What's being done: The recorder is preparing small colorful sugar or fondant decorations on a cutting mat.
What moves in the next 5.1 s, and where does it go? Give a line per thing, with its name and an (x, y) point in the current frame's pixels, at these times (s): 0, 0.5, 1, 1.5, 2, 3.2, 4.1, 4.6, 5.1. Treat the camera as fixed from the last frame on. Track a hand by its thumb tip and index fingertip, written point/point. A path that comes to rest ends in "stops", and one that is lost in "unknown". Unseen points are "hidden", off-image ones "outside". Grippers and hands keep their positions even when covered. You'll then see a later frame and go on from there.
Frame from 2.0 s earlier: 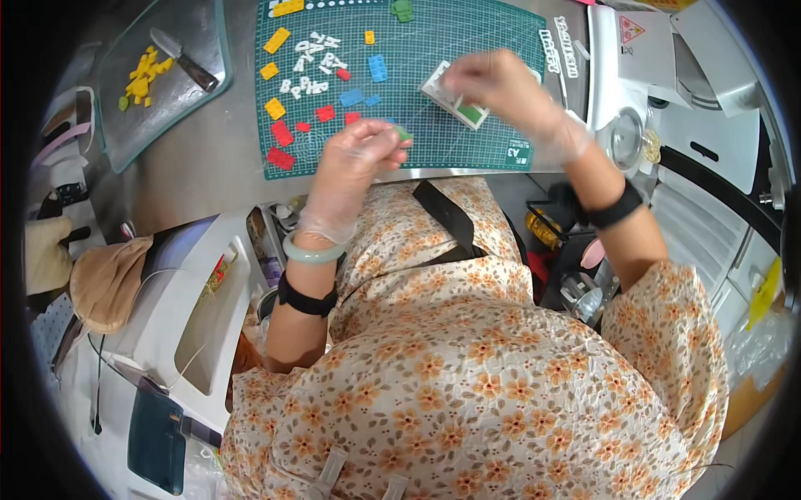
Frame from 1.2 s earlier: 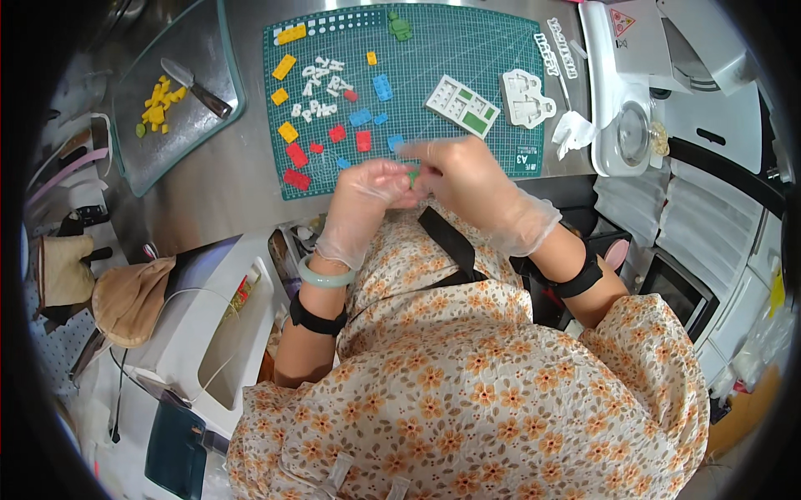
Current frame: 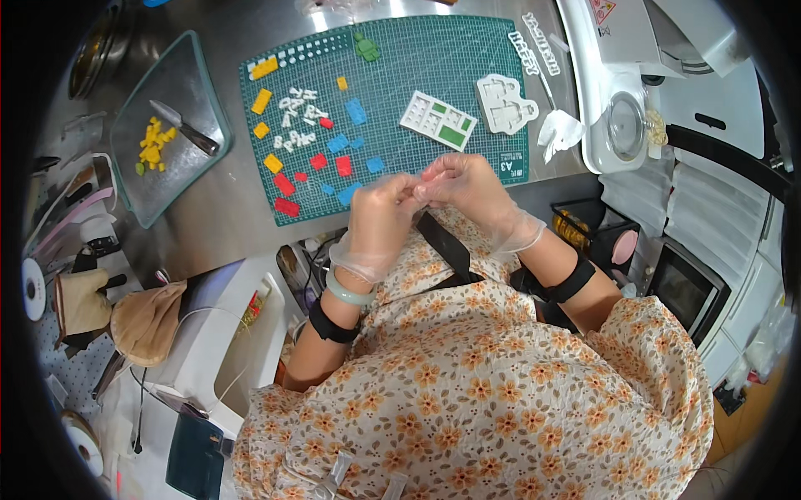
small green fondant lump: hidden hidden hidden hidden hidden (507, 116) (505, 120) (488, 127) (471, 135)
left hand: (422, 192)/(419, 187) (438, 186)/(441, 175) (448, 185)/(442, 169) (412, 193)/(407, 184) (458, 190)/(451, 148) (471, 186)/(471, 132) (449, 182)/(455, 131) (430, 180)/(432, 127) (424, 171)/(416, 119)
right hand: (421, 192)/(424, 187) (449, 177)/(443, 176) (465, 138)/(462, 131) (460, 120)/(460, 116) (466, 121)/(467, 112) (490, 120)/(494, 119) (486, 122)/(483, 114) (470, 155)/(457, 129) (458, 138)/(435, 114)

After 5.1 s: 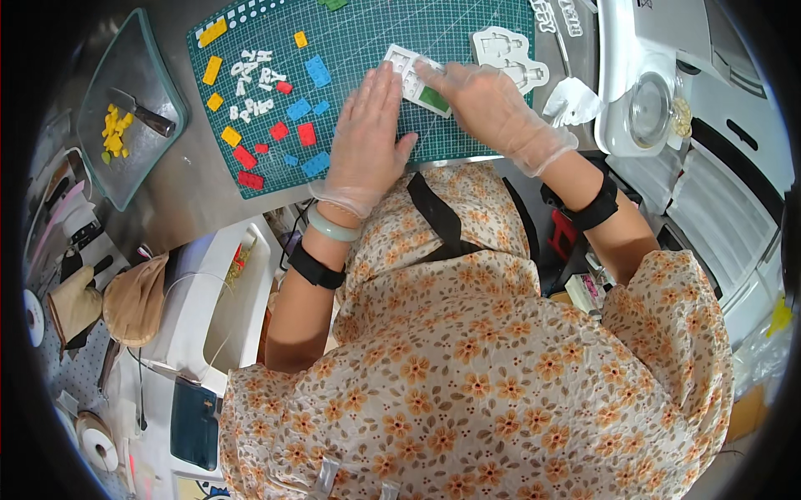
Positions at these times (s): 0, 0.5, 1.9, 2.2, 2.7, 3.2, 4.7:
small green fondant lump: (467, 97) (442, 108) (340, 152) (338, 147) (334, 144) (337, 142) (333, 149)
large green fondant brick: (434, 99) hidden (448, 91) stops
left hand: (410, 132)/(401, 73) (432, 107)/(430, 94) (329, 152)/(340, 153) (328, 146)/(340, 146) (323, 141)/(335, 147) (321, 138)/(337, 146) (324, 144)/(339, 136)
right hand: (452, 95)/(426, 66) (441, 116)/(440, 104) (442, 59)/(436, 46) (449, 81)/(436, 61) (450, 84)/(431, 55) (454, 100)/(435, 65) (453, 100)/(435, 64)

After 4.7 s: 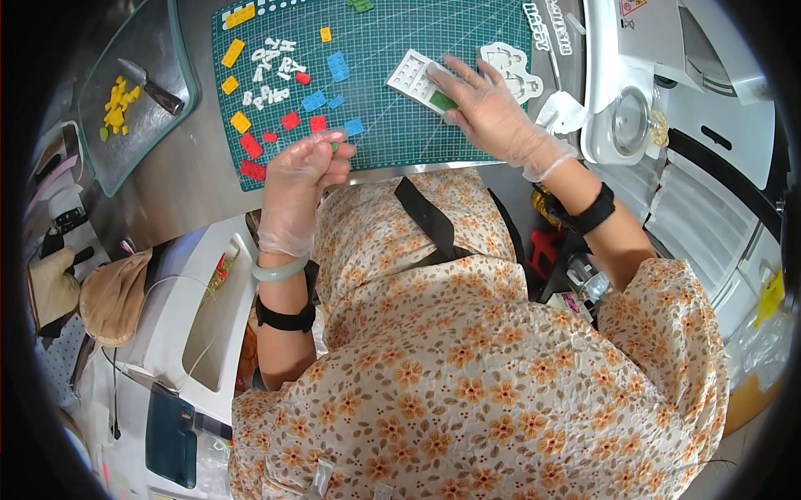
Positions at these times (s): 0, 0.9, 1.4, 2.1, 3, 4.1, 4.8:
left hand: (326, 140)/(340, 135) (410, 163)/(402, 145) (387, 158)/(389, 151) (354, 147)/(361, 141) (347, 145)/(357, 151) (261, 167)/(276, 160) (216, 223)/(219, 209)
right hand: (450, 110)/(436, 73) (406, 189)/(404, 164) (454, 139)/(458, 125) (443, 134)/(441, 117) (435, 141)/(439, 112) (472, 115)/(470, 83) (490, 76)/(499, 64)

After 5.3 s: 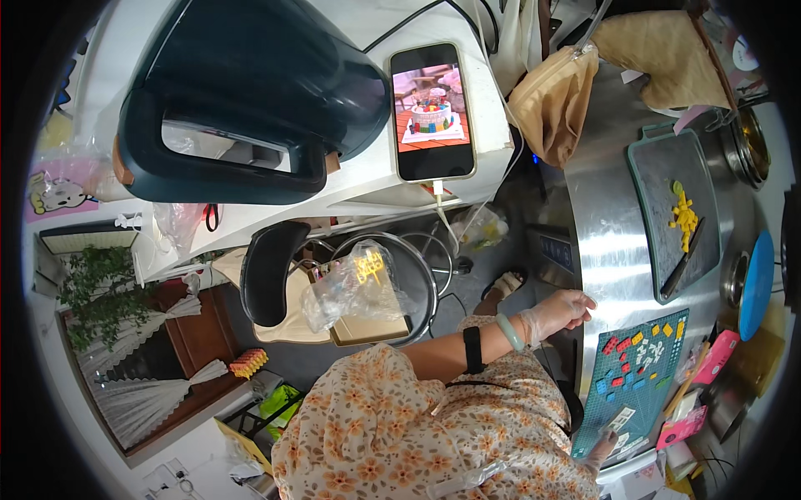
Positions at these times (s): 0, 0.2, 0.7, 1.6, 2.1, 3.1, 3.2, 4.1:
left hand: (586, 307)/(592, 310) (584, 314)/(592, 314) (585, 308)/(589, 322) (591, 321)/(594, 332) (595, 327)/(603, 330) (610, 415)/(614, 415) (609, 415)/(613, 414) (626, 408)/(626, 404)
right hand: (610, 428)/(611, 428) (610, 427)/(609, 428) (613, 432)/(609, 431) (611, 425)/(610, 426) (605, 421)/(610, 421) (583, 428)/(595, 426) (586, 428)/(598, 426) (612, 419)/(627, 416)

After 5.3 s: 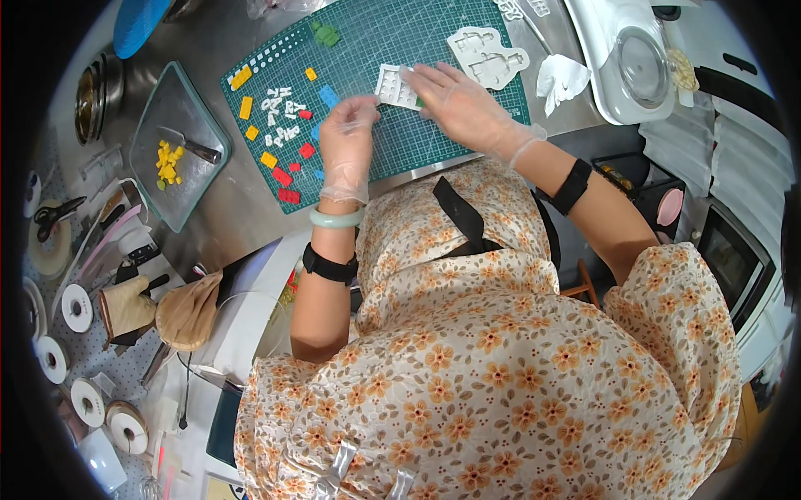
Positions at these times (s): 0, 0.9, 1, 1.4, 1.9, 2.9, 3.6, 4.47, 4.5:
white figure-shaped mold: (487, 56) (487, 56) (487, 56) (487, 56) (487, 56) (491, 67) (275, 181) (227, 227) (229, 224)
white Happy Birthday cutter: (522, 7) (522, 7) (522, 7) (522, 7) (522, 7) (522, 7) outside (481, 7) (481, 7)
left hand: (371, 105)/(376, 100) (418, 75)/(409, 69) (424, 84)/(403, 82) (413, 95)/(395, 93) (418, 108)/(400, 90) (418, 119)/(405, 106) (278, 193)/(282, 175) (233, 231)/(238, 229) (234, 233)/(238, 232)
right hand: (428, 104)/(411, 71) (442, 112)/(458, 86) (440, 105)/(459, 94) (427, 95)/(453, 101) (426, 100)/(456, 97) (523, 59)/(522, 46) outside (452, 104)/(467, 64) (447, 115)/(463, 68)

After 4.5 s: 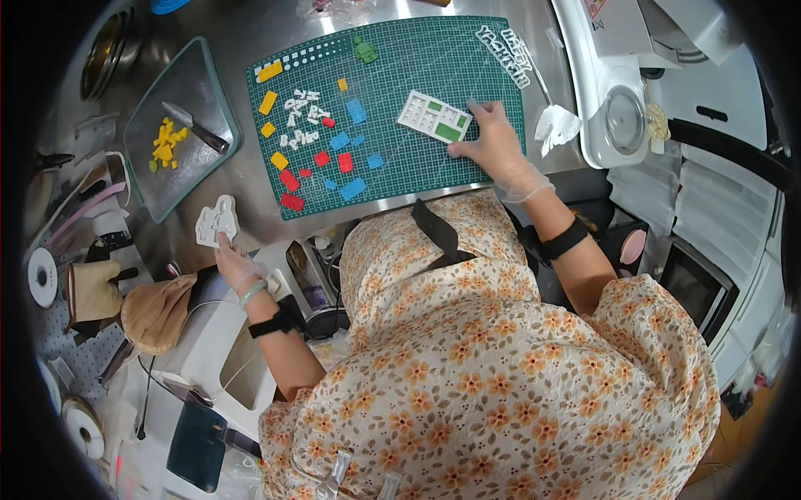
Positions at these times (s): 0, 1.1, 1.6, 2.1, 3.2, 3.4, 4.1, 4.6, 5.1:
white rectangular brick mold: (434, 117) (440, 128) (418, 108) (434, 123) (489, 126) (483, 125) (465, 135) (463, 154) (460, 172)
large green fondant brick: (447, 131) (465, 135) (451, 126) (423, 131) (388, 99) (389, 94) stops
small green fondant brick: (462, 120) (471, 112) (455, 99) (440, 111) (510, 125) (505, 124) (487, 133) (466, 142) (464, 149)
left hand: (219, 232)/(223, 232) (441, 117)/(432, 115) (459, 142)/(444, 111) (435, 135)/(423, 115) (380, 86)/(380, 86) (381, 89)/(369, 79) (481, 154)/(482, 117) (470, 163)/(471, 128) (469, 164)/(467, 147)
right hand: (455, 146)/(474, 106) (479, 117)/(472, 111) (467, 113)/(449, 120) (445, 121)/(429, 127) (509, 134)/(503, 142) (506, 134)/(499, 141) (492, 147)/(490, 153) (469, 163)/(472, 162) (476, 185)/(487, 187)

